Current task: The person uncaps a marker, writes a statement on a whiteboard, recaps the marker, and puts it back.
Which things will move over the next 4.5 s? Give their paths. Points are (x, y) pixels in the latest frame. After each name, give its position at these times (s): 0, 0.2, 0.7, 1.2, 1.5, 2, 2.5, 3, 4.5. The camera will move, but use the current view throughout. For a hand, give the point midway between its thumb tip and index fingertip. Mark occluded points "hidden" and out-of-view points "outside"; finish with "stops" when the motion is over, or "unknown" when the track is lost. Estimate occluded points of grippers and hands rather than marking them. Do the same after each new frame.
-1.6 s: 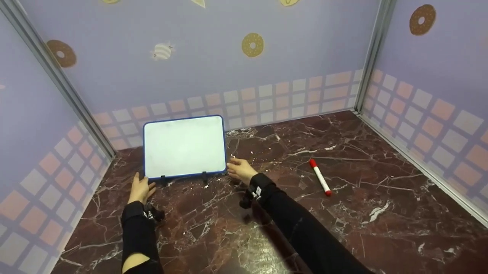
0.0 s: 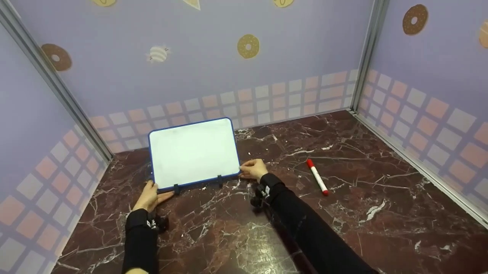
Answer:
blue-framed whiteboard: (194, 154) (201, 153) (217, 154) (232, 157) (242, 159) (250, 161) stops
left hand: (152, 179) (159, 180) (178, 180) (188, 185) (197, 187) (205, 189) (204, 186) (190, 177) (189, 179)
right hand: (237, 165) (244, 165) (261, 166) (277, 169) (287, 173) (296, 176) (299, 170) (303, 158) (324, 176)

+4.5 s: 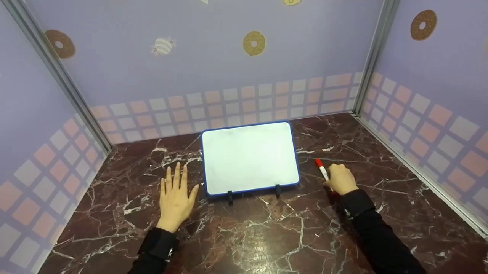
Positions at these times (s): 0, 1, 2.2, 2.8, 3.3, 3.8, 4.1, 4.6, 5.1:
white marker with red end: (326, 175) (324, 157) (259, 167) (258, 167) (257, 166) (266, 160) (271, 159) stops
red marker cap: (319, 163) (317, 141) (242, 169) (240, 170) (238, 170) (220, 167) (201, 166) (181, 175) (178, 193)
left hand: (189, 174) (189, 173) (242, 167) (242, 168) (240, 167) (222, 164) (203, 161) (179, 173) (174, 189)
right hand: (324, 178) (324, 159) (266, 164) (264, 162) (265, 159) (275, 155) (280, 155) stops

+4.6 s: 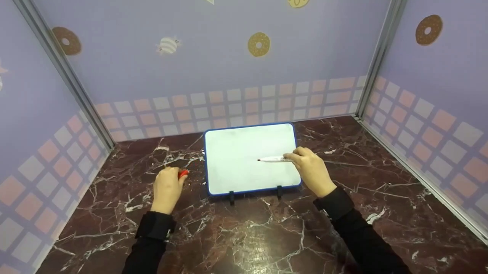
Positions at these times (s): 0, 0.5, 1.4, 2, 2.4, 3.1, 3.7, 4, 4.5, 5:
white marker with red end: (277, 159) (275, 160) (275, 161) (264, 168) (259, 176) (263, 171) (268, 163) (265, 161) (254, 153) (240, 160)
red marker cap: (184, 174) (181, 191) (177, 198) (177, 198) (177, 198) (177, 198) (177, 198) (177, 198) (177, 198) hidden
left hand: (181, 172) (176, 188) (174, 184) (234, 164) (251, 176) (250, 175) (253, 169) (248, 162) (203, 149) (204, 160)
right hand: (285, 155) (284, 157) (284, 157) (271, 162) (265, 169) (262, 160) (261, 160) (262, 155) (246, 149) (231, 154)

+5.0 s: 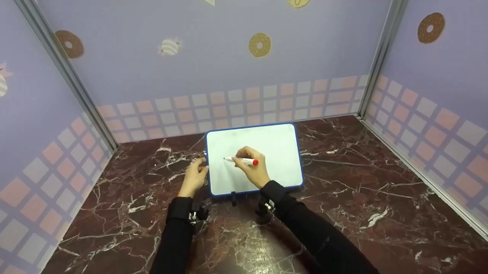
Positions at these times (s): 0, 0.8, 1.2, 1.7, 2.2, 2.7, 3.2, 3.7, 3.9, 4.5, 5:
white marker with red end: (242, 161) (239, 162) (240, 163) (241, 161) (244, 157) (244, 160) (245, 162) (249, 162) (250, 160) (249, 164) (255, 155)
right hand: (233, 155) (231, 158) (232, 159) (233, 157) (236, 153) (237, 156) (239, 158) (243, 157) (243, 155) (243, 160) (247, 151)

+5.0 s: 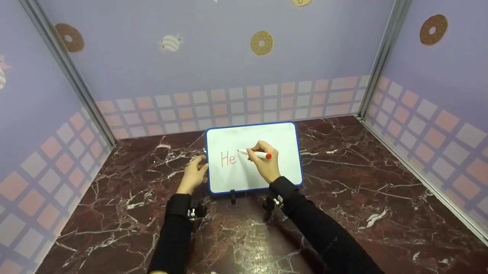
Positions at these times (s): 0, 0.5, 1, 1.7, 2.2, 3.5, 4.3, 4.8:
white marker with red end: (255, 154) (255, 154) (257, 160) (260, 154) (262, 161) (266, 160) (280, 154) (280, 158)
right hand: (248, 149) (247, 150) (251, 155) (252, 149) (256, 156) (260, 154) (274, 149) (274, 152)

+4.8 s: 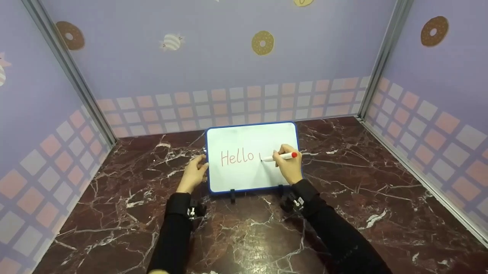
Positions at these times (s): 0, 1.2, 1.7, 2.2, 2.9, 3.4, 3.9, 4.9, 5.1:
white marker with red end: (280, 158) (285, 152) (288, 152) (288, 155) (295, 150) (296, 151) (298, 150) (301, 150) (301, 153)
right hand: (274, 152) (280, 147) (284, 147) (284, 150) (291, 146) (292, 146) (293, 145) (296, 144) (297, 148)

